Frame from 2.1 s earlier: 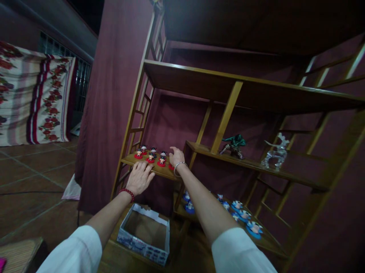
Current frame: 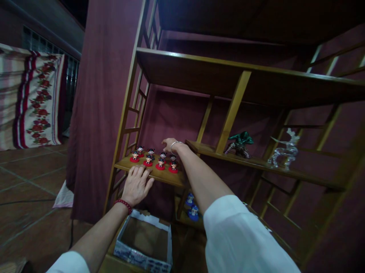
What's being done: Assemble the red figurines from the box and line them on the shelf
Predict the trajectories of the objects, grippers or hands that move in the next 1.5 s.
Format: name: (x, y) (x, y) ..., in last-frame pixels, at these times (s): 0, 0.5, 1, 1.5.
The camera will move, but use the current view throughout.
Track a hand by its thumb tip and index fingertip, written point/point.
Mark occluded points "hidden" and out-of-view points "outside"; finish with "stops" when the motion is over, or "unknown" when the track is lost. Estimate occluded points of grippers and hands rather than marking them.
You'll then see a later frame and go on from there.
right hand: (165, 151)/(161, 145) (164, 151)/(159, 149) (162, 163)/(158, 161) (167, 199)/(162, 178)

